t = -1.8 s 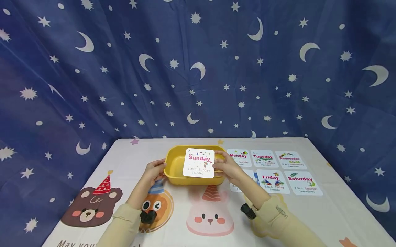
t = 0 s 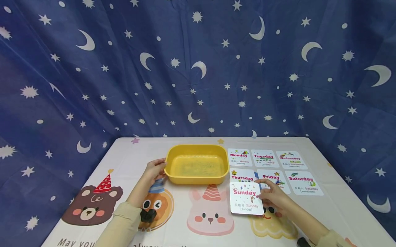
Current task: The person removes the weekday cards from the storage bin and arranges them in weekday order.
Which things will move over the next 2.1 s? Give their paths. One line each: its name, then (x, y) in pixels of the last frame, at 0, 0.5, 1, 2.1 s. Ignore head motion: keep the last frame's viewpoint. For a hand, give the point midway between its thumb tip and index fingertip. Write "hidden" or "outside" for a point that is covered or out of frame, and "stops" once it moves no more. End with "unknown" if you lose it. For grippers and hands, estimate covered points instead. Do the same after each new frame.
white Sunday card: (246, 198) (249, 206) (250, 210) (250, 211)
right hand: (255, 190) (257, 197) (258, 201) (258, 200)

